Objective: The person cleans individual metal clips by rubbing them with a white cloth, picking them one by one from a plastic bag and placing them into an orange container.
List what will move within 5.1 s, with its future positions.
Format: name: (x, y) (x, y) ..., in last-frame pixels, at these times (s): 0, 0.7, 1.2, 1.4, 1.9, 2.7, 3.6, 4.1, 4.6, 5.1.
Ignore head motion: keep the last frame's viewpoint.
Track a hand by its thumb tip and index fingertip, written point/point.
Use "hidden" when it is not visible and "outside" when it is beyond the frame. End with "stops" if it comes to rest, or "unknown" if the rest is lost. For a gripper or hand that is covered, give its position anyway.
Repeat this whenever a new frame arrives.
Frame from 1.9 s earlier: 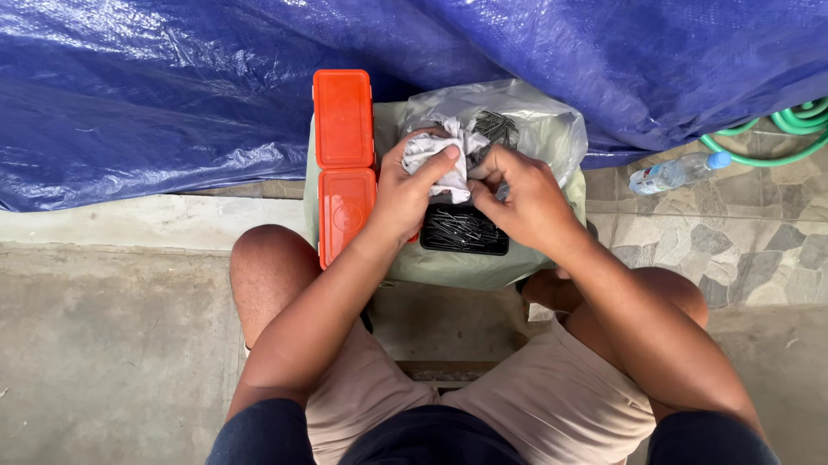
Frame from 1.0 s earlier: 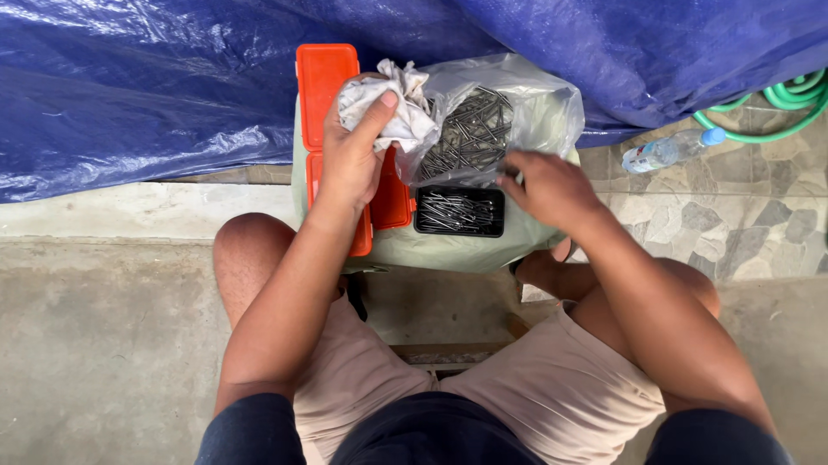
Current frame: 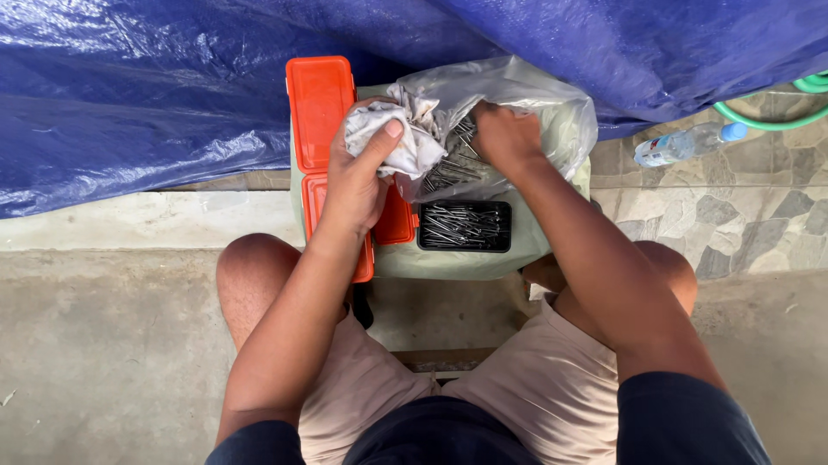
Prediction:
white cloth: (397, 134) (404, 135) (403, 140) (404, 138) (406, 140) (446, 148) (388, 123) (392, 133) (415, 148) (445, 170)
thin metal nail: hidden hidden hidden hidden hidden hidden (466, 143) (463, 140) (459, 143) (444, 149)
left hand: (396, 123)/(387, 105) (403, 126)/(396, 106) (408, 130)/(399, 107) (409, 130)/(400, 106) (408, 132)/(401, 108) (461, 162)/(445, 129) (386, 110)/(378, 100) (394, 115)/(381, 104) (432, 136)/(407, 113) (471, 175)/(462, 156)
right hand: (487, 133)/(483, 125) (492, 140)/(491, 146) (488, 154)/(485, 157) (506, 142)/(508, 124) (502, 146)/(500, 136) (469, 179)/(476, 174) (495, 174)/(491, 182) (489, 174)/(485, 179) (484, 172)/(483, 176) (471, 187)/(475, 193)

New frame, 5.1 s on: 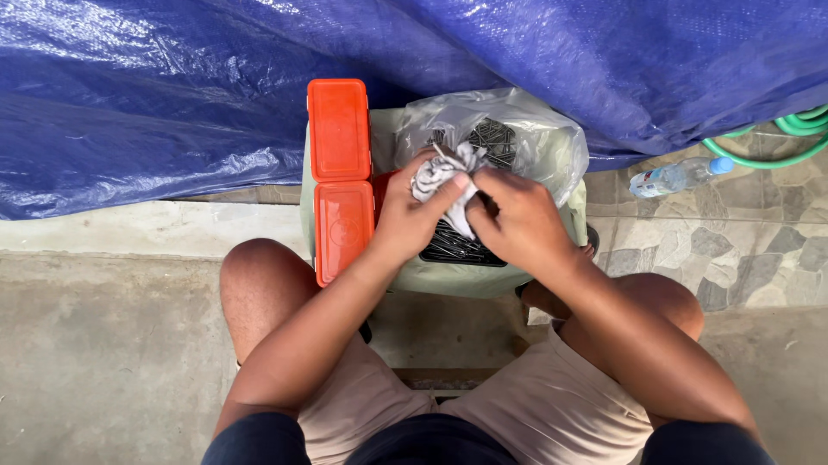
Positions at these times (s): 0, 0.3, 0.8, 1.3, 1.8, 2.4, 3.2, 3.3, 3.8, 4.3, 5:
white cloth: (446, 178) (414, 151) (452, 184) (461, 190) (468, 190) (433, 182) (383, 141) (375, 132) (391, 136) (457, 182) (458, 195)
thin metal nail: (446, 160) (466, 150) (466, 152) (483, 168) (499, 183) (468, 203) hidden hidden hidden hidden hidden
left hand: (470, 183)/(462, 167) (408, 136)/(404, 121) (445, 161)/(448, 152) (463, 178)/(464, 169) (469, 184)/(464, 166) (443, 176)/(439, 166) (353, 125)/(361, 103) (343, 122)/(356, 92) (360, 127)/(381, 95) (469, 199)/(465, 145) (474, 195)/(466, 166)
right hand: (470, 195)/(474, 200) (476, 190)/(470, 190) (471, 191)/(466, 151) (480, 165)/(478, 153) (526, 200)/(520, 193) (478, 218)/(482, 216) (495, 168)/(491, 162) (495, 160)/(488, 162) (469, 162)/(466, 153) (476, 166)/(481, 165) (467, 167)/(464, 167)

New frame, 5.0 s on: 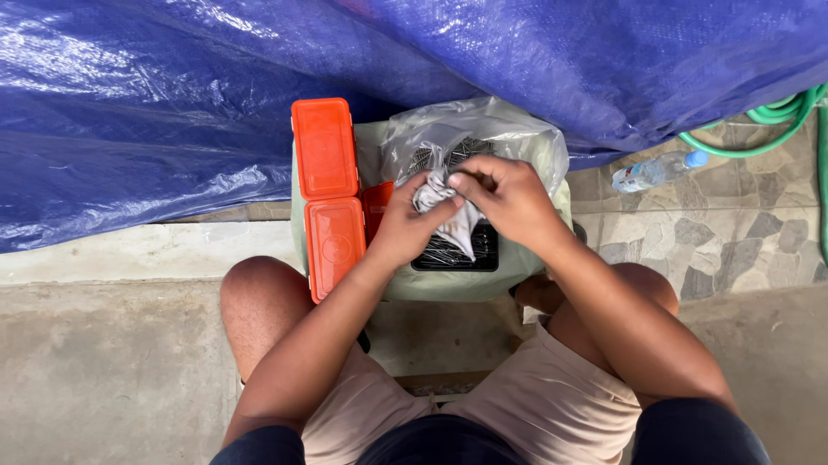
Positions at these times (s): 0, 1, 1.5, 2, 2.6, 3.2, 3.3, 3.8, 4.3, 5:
white cloth: (446, 207) (432, 184) (423, 181) (425, 182) (425, 184) (366, 150) (362, 152) (351, 149) (350, 146) (384, 154)
thin metal nail: (444, 173) hidden hidden (445, 182) (448, 211) (450, 235) hidden hidden hidden hidden
left hand: (462, 206)/(452, 179) (420, 172)/(416, 157) (425, 166)/(422, 165) (423, 168)/(420, 158) (436, 176)/(434, 166) (350, 139)/(354, 131) (349, 140)/(352, 132) (337, 131)/(340, 129) (336, 133)/(337, 124) (369, 153)/(371, 123)
right hand: (453, 181)/(451, 181) (454, 197)/(455, 180) (451, 205)/(456, 192) (453, 197)/(458, 199) (452, 197)/(454, 191) (468, 247)/(466, 242) (464, 243)/(464, 233) (478, 153)/(475, 154) (451, 167)/(462, 171) (485, 186)/(480, 187)

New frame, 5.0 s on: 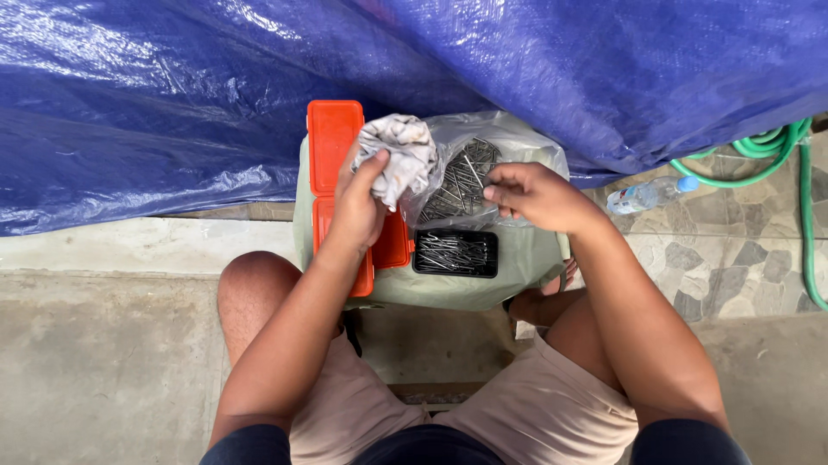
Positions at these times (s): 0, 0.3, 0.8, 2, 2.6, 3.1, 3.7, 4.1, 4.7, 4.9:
white cloth: (397, 155) (442, 192) (441, 202) (444, 219) (455, 258) (441, 192) (438, 196) (375, 157) (394, 161) (391, 161)
thin metal nail: (475, 173) (457, 170) (448, 182) (435, 176) (489, 209) (478, 213) (467, 218) (460, 221) hidden hidden
left hand: (384, 153)/(387, 126) (444, 193)/(446, 170) (438, 176)/(442, 161) (448, 187)/(449, 192) (480, 238)/(469, 246) (455, 208)/(439, 157) (465, 195)/(455, 182) (385, 147)/(375, 136) (407, 157)/(391, 137) (405, 157)/(391, 140)
right hand: (491, 193)/(485, 194) (470, 193)/(471, 197) (459, 200)/(468, 205) (463, 200)/(469, 204) (507, 187)/(501, 188) (478, 201)/(474, 184) (467, 222)/(470, 189) (484, 242)/(469, 205) (479, 224)/(476, 210) (490, 178)/(488, 174)

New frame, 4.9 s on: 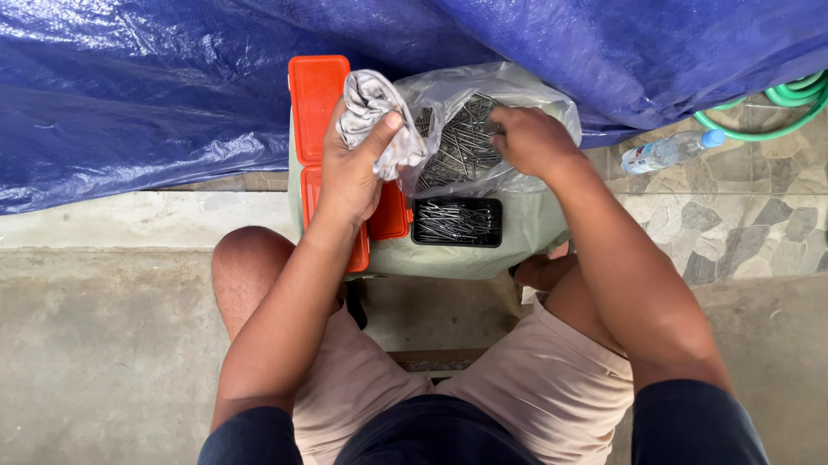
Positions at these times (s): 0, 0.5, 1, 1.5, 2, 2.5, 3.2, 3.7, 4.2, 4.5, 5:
white cloth: (380, 121) (376, 120) (367, 121) (419, 151) (439, 169) (450, 192) (447, 193) (456, 224) (462, 177) (447, 167) (385, 127)
thin metal nail: hidden hidden hidden (474, 132) (454, 155) (444, 142) (444, 145) hidden hidden hidden (475, 214)
left hand: (397, 117)/(380, 97) (358, 90)/(372, 83) (342, 112)/(336, 70) (417, 150)/(411, 114) (430, 153)/(433, 126) (449, 158)/(451, 146) (456, 163)/(455, 156) (485, 218)/(478, 205) (478, 186)/(466, 156) (461, 154)/(453, 145) (391, 109)/(384, 109)
right hand: (494, 138)/(493, 133) (432, 128)/(442, 143) (452, 145)/(455, 142) (494, 152)/(490, 144) (470, 180)/(471, 167) (470, 176)/(469, 174) (472, 173)/(471, 171) (487, 196)/(487, 189) (481, 188)/(483, 170) (485, 186)/(483, 158) (504, 217)/(493, 208)

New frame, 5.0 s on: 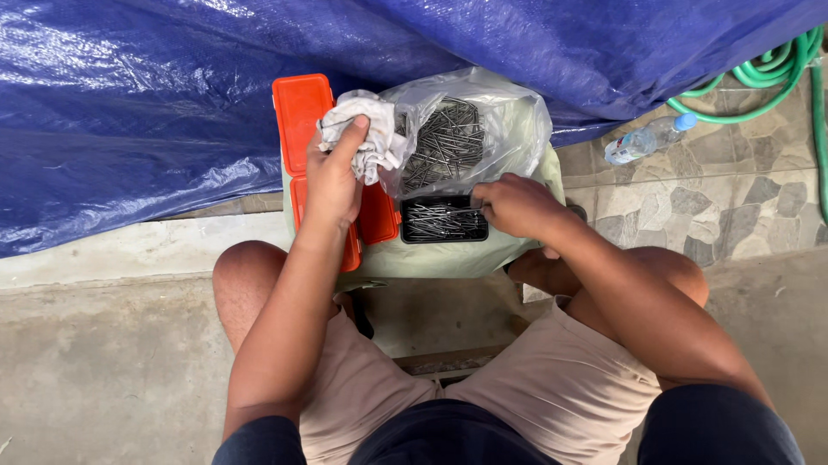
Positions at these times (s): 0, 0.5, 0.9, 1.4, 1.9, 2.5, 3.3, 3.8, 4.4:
white cloth: (362, 132) (368, 133) (366, 131) (371, 136) (395, 139) (335, 118) (384, 145) (409, 161) (407, 155)
thin metal nail: hidden hidden hidden hidden (476, 84) (433, 124) (433, 120) (414, 138) (414, 159)
left hand: (365, 115)/(360, 116) (371, 110)/(368, 109) (366, 110)/(363, 110) (370, 114)/(368, 113) (397, 128)/(396, 117) (328, 96)/(332, 97) (392, 127)/(385, 122) (361, 150)/(398, 133) (395, 141)/(400, 134)
right hand: (487, 210)/(476, 203) (484, 153)/(478, 150) (470, 157)/(466, 154) (471, 133)/(475, 128) (509, 101)/(508, 88) (461, 150)/(464, 145) (457, 152)/(467, 149) (443, 163)/(446, 161) (433, 172)/(437, 176)

